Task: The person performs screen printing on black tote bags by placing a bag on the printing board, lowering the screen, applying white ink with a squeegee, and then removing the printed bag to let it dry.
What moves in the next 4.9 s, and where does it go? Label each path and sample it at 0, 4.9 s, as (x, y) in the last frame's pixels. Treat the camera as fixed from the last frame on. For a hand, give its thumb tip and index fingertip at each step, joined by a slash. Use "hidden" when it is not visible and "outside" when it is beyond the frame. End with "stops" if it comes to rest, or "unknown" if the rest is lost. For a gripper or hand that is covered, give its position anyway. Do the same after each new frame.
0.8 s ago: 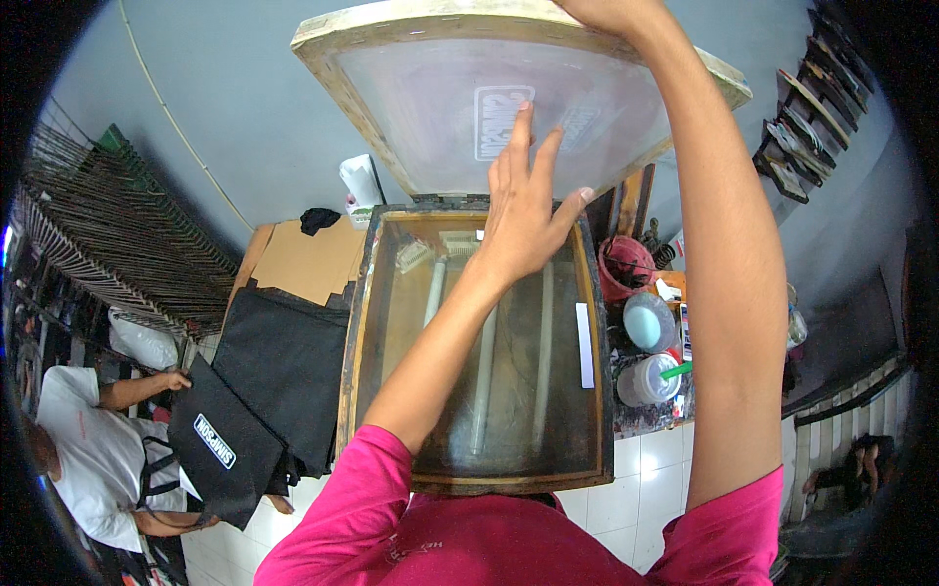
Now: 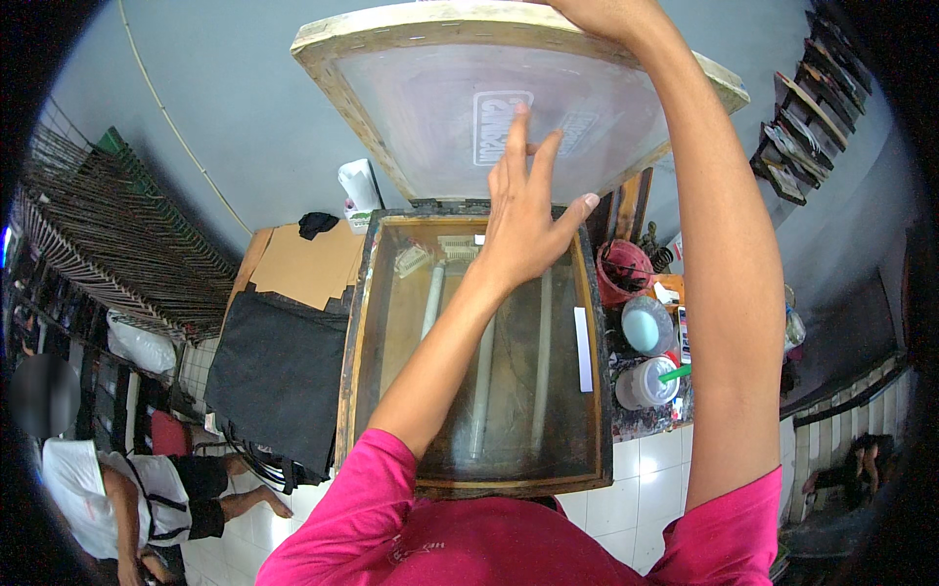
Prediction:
black tote bag: (279, 378) (479, 366)
left hand: (582, 199)/(557, 136) (564, 308)/(528, 250)

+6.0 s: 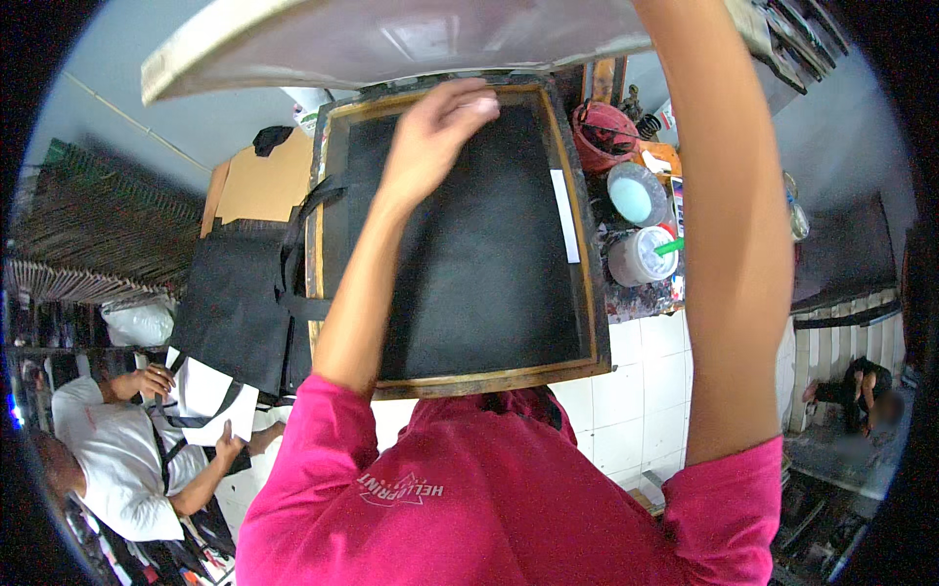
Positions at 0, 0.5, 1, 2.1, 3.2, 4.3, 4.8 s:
red-edged wooden printing screen: (425, 37) (458, 205) (461, 201) (455, 205) (455, 205) (443, 7) outside
wooden squeegee: hidden (439, 288) (414, 249) (411, 148) (451, 320) hidden hidden
black tote bag: (455, 246) (455, 246) (455, 246) (455, 246) (455, 246) (396, 269) (234, 336)
left hand: (477, 117)/(463, 91) (416, 367)/(436, 362) (420, 374)/(440, 365) (391, 160)/(385, 146) (423, 359)/(378, 303) (309, 330)/(294, 323) (170, 377)/(141, 384)
right hand: outside (478, 298)/(482, 271) (448, 257)/(446, 248) (441, 156)/(450, 137) (478, 325)/(472, 313) unknown

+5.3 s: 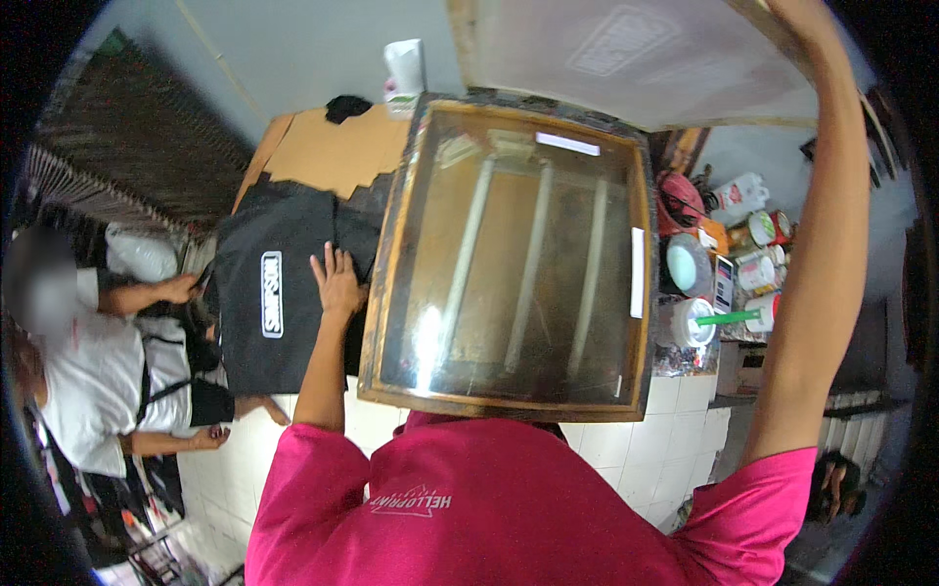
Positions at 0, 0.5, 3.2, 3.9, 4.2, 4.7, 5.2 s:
red-edged wooden printing screen: (628, 51) (603, 42) hidden (557, 242) stops
left hand: (366, 281)/(344, 252) (326, 259)/(316, 250) (616, 141)/(601, 124) (444, 348)/(462, 344) (504, 296)/(541, 262) (508, 291)/(557, 274) (507, 290)/(556, 275)

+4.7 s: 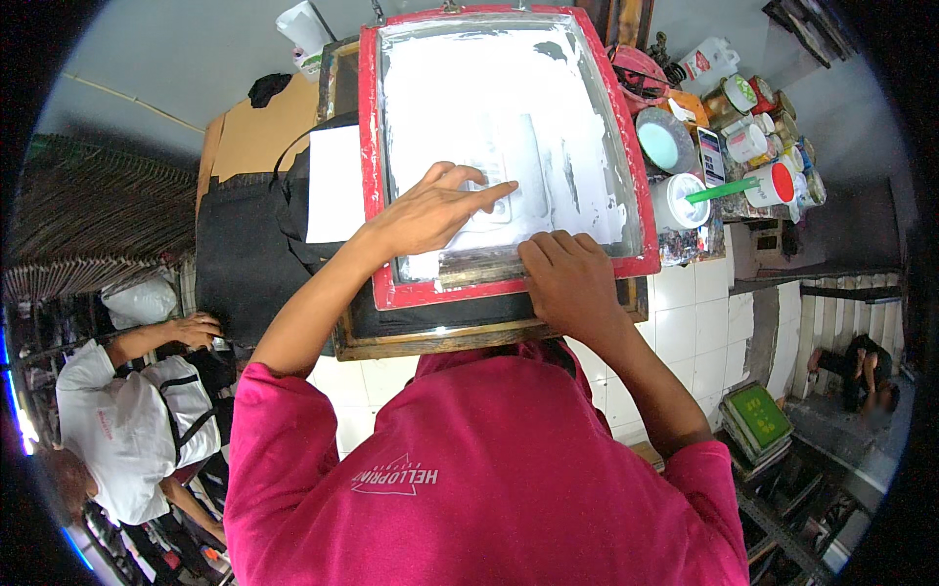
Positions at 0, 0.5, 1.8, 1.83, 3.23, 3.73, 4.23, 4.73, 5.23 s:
wooden squeegee: (499, 267) (500, 266) (499, 266) (499, 266) (487, 252) (464, 123) (452, 48) (449, 92) (462, 192)
left hand: (463, 212)/(512, 180) (463, 211)/(512, 181) (473, 208)/(506, 180) (476, 209)/(510, 181) (329, 238)/(320, 242) (360, 234)/(356, 232) (415, 98)/(403, 87) (426, 105)/(419, 91) (436, 213)/(429, 189)
right hand: (536, 270)/(534, 260) (536, 269)/(536, 261) (534, 271)/(535, 262) (535, 271)/(536, 262) (520, 259)/(521, 238) (503, 127)/(495, 117) (471, 62)/(481, 41) (482, 102)/(490, 85) (501, 195)/(502, 178)

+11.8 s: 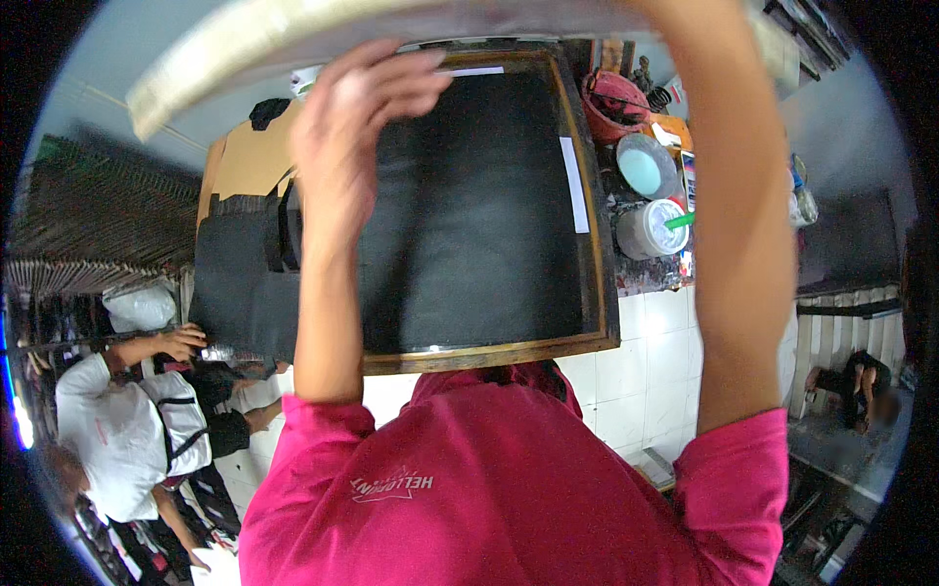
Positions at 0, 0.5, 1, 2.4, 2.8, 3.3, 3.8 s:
red-edged wooden printing screen: (425, 18) (461, 177) (463, 177) (459, 178) (459, 178) (459, 178) (443, 142)
wooden squeegee: hidden (452, 236) (439, 247) (422, 160) (435, 258) (461, 288) (406, 128)
left hand: (360, 72)/(399, 49) (432, 339)/(450, 333) (427, 344)/(447, 334) (404, 173)/(397, 159) (415, 278)/(408, 255) (421, 331)/(366, 276) (341, 266)/(184, 246)
right hand: outside (477, 244)/(483, 228) (475, 254)/(466, 241) (454, 165)/(463, 148) (475, 259)/(473, 244) (487, 303)/(476, 281) (496, 156)/(468, 99)

